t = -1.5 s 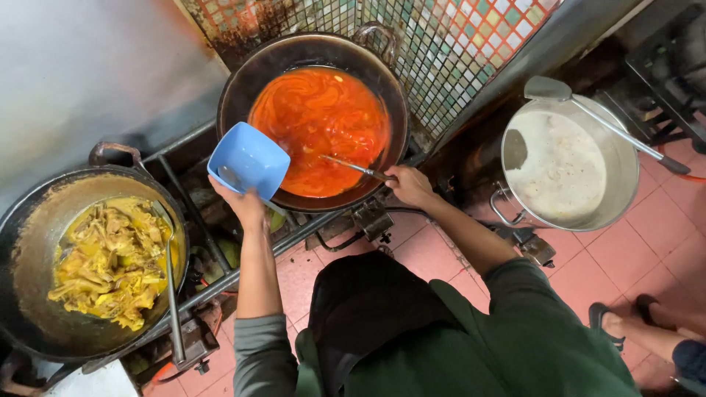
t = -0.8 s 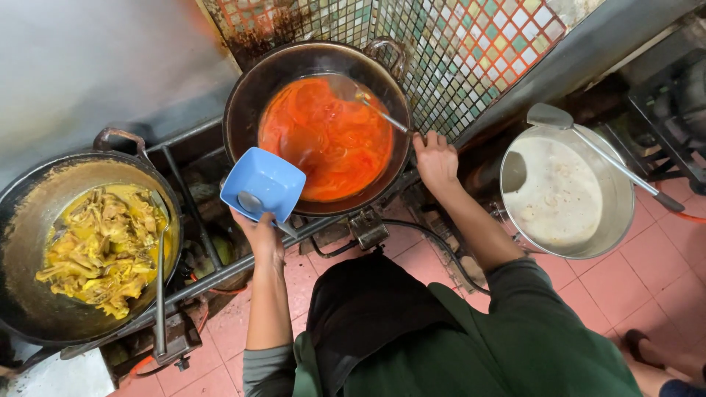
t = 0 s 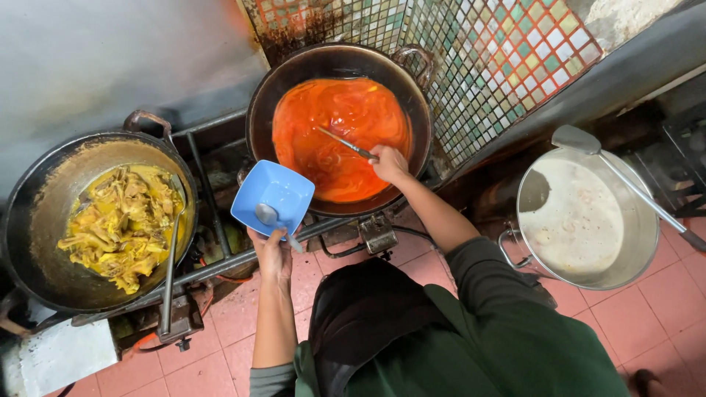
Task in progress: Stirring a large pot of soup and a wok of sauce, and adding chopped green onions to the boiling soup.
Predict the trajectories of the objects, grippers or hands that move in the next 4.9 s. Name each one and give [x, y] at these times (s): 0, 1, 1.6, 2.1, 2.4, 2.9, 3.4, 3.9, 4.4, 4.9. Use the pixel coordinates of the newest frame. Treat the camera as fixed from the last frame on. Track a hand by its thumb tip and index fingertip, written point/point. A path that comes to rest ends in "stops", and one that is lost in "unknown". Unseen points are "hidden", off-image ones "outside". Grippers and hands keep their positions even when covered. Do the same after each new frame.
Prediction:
long metal spatula: [342, 141] [434, 127] [385, 186] [354, 161] [374, 132] [393, 135] [336, 150] [371, 130] [409, 147] [363, 181]
left hand: [284, 227]/[252, 210] [289, 227]/[259, 204] [283, 229]/[250, 208] [277, 237]/[244, 216] [282, 233]/[249, 211] [281, 238]/[248, 217] [280, 242]/[245, 223] [283, 237]/[249, 215] stops
right hand: [371, 159]/[371, 156] [460, 150]/[464, 147] [423, 206]/[422, 198] [398, 188]/[397, 180] [424, 169]/[418, 156] [428, 165]/[428, 156] [376, 170]/[375, 165] [416, 163]/[415, 154] [450, 178]/[447, 169] [402, 199]/[401, 191]

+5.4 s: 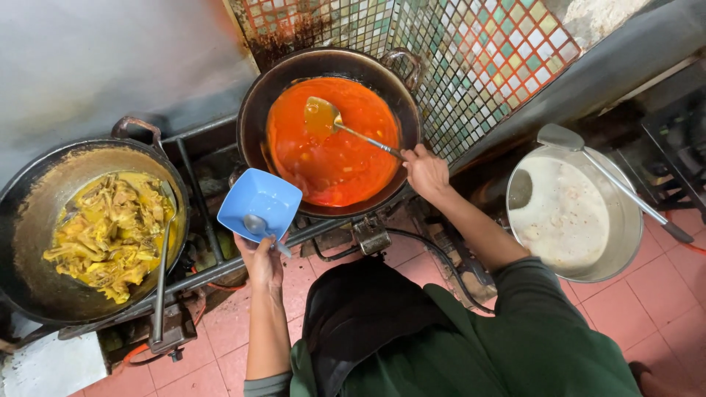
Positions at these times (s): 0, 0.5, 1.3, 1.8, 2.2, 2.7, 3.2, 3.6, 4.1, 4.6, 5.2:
blue square plastic bowl: [259, 206] [257, 202] [249, 194] [250, 194] [234, 213] [228, 201] [326, 194] [433, 318] outside outside outside
small metal spoon: [267, 234] [263, 229] [261, 220] [267, 219] [253, 235] [240, 228] [312, 218] [406, 323] outside outside outside
long metal spatula: [360, 135] [390, 118] [345, 62] [414, 52] [382, 166] [313, 163] [340, 203] [364, 240] hidden hidden hidden
left hand: [273, 237]/[238, 219] [267, 234]/[236, 213] [266, 221]/[232, 208] [274, 219]/[236, 213] [261, 235]/[221, 232] [247, 232]/[206, 217] [313, 228]/[303, 192] [408, 331]/[422, 296] outside outside outside
right hand: [409, 165]/[404, 155] [431, 144]/[430, 137] [389, 69]/[382, 65] [421, 42]/[425, 38] [431, 142]/[428, 145] [351, 184]/[352, 181] [385, 223]/[389, 216] [438, 386]/[445, 381] outside outside outside

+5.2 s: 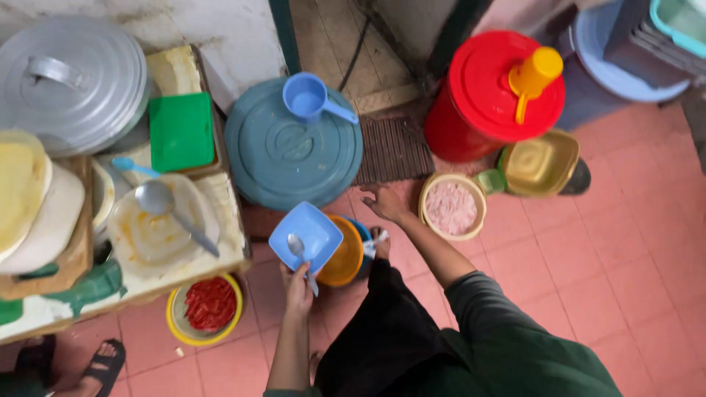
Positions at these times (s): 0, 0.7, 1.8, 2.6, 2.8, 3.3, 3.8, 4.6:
blue square plastic bowl: [306, 239] [305, 189] [299, 187] [307, 191] [310, 193] [362, 203] [452, 329] outside
small metal spoon: [302, 260] [301, 202] hidden [306, 201] [310, 202] [355, 214] [475, 360] outside
blue plastic water dipper: [307, 98] [306, 111] [311, 131] [321, 120] [324, 108] [333, 114] hidden hidden
left hand: [308, 263]/[291, 250] [306, 200]/[292, 198] [310, 183]/[307, 180] [296, 206]/[291, 196] [302, 208]/[291, 197] [347, 223]/[341, 196] [440, 322]/[442, 299] outside
right hand: [364, 204]/[363, 192] [330, 136]/[332, 136] [346, 161]/[349, 155] [345, 148]/[348, 145] [349, 144]/[356, 121] [365, 245]/[359, 226] [474, 365]/[480, 364] outside

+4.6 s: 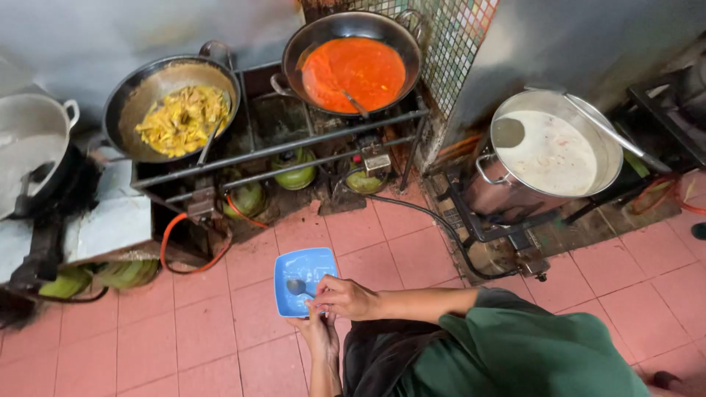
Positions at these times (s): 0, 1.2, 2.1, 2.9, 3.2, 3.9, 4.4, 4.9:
blue square plastic bowl: [306, 282] [298, 75] [328, 66] [322, 54] [326, 41] [316, 73] [334, 112] [317, 112]
small metal spoon: [308, 292] [306, 92] hidden hidden hidden [320, 89] [340, 124] [324, 125]
long metal spatula: [351, 99] [364, 45] [371, 23] [378, 18] [389, 7] outside outside outside
left hand: [308, 299]/[288, 303] [309, 86]/[280, 86] [331, 80]/[302, 71] [324, 73]/[297, 50] [325, 66]/[307, 35] [326, 87]/[295, 83] [344, 121]/[320, 125] [329, 122]/[309, 124]
right hand: [318, 310]/[314, 303] [385, 93]/[379, 84] [389, 55]/[388, 55] [407, 49]/[407, 51] [425, 42]/[413, 33] outside outside outside

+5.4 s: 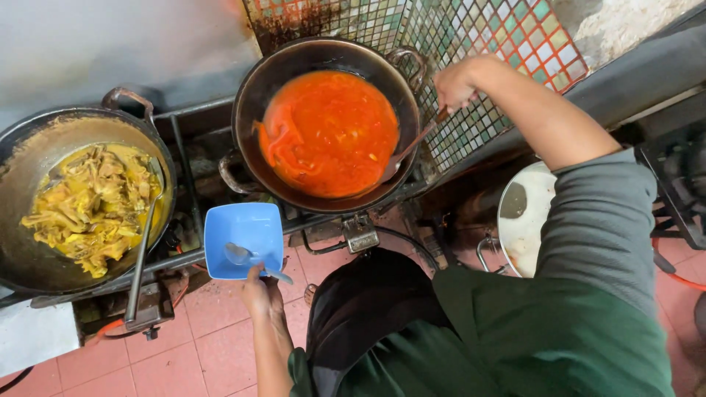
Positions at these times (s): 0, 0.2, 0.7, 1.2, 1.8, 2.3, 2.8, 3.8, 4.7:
blue square plastic bowl: [244, 240] [228, 243] [211, 248] [227, 255] [257, 236] [261, 238] [266, 239] [268, 240] [273, 237]
small metal spoon: [255, 261] [240, 265] [218, 272] [230, 279] [261, 259] [266, 262] [270, 261] [273, 264] [277, 260]
long metal spatula: [416, 142] [372, 173] [305, 163] [331, 142] [390, 135] [348, 157] [331, 152] [352, 190] [405, 123]
left hand: [259, 264]/[249, 253] [244, 269]/[233, 257] [222, 277]/[185, 265] [232, 285]/[200, 268] [264, 265]/[237, 250] [269, 267]/[240, 253] [274, 265]/[245, 251] [278, 266]/[249, 254] [281, 263]/[250, 248]
right hand: [452, 113]/[448, 114] [425, 152]/[418, 154] [343, 187]/[340, 187] [356, 177]/[353, 176] [428, 183]/[426, 161] [372, 181]/[373, 169] [374, 184]/[373, 174] [382, 212]/[382, 204] [440, 163]/[439, 151]

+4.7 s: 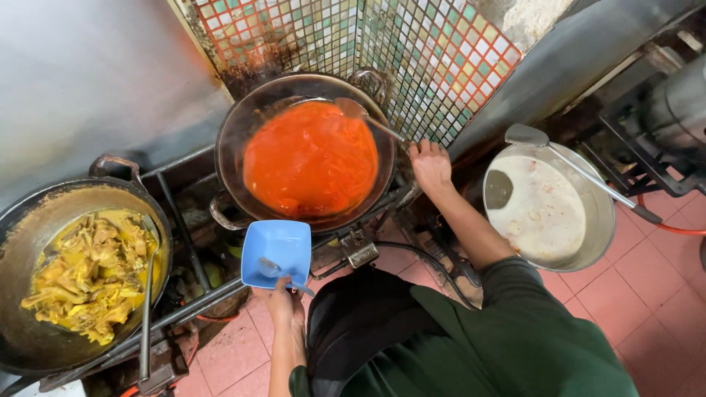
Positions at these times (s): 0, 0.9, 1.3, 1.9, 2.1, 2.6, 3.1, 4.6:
blue square plastic bowl: [276, 255] [272, 262] [270, 264] [268, 270] [278, 262] [299, 269] [289, 279] [277, 297]
small metal spoon: [284, 276] [280, 284] [278, 285] [276, 292] [290, 281] [316, 283] [307, 294] [292, 318]
long metal spatula: [378, 125] [316, 170] [339, 150] [375, 104] [343, 94] [271, 113] [389, 102] [387, 143]
left hand: [288, 278]/[256, 270] [285, 286]/[255, 281] [281, 289]/[249, 280] [281, 294]/[250, 290] [293, 282]/[261, 284] [321, 282]/[288, 293] [313, 293]/[281, 304] [296, 319]/[273, 311]
right hand: [418, 154]/[415, 143] [363, 188]/[360, 181] [388, 168]/[378, 153] [401, 104]/[405, 104] [381, 91]/[381, 89] [306, 75]/[296, 77] [396, 49]/[394, 45] [434, 155]/[432, 151]

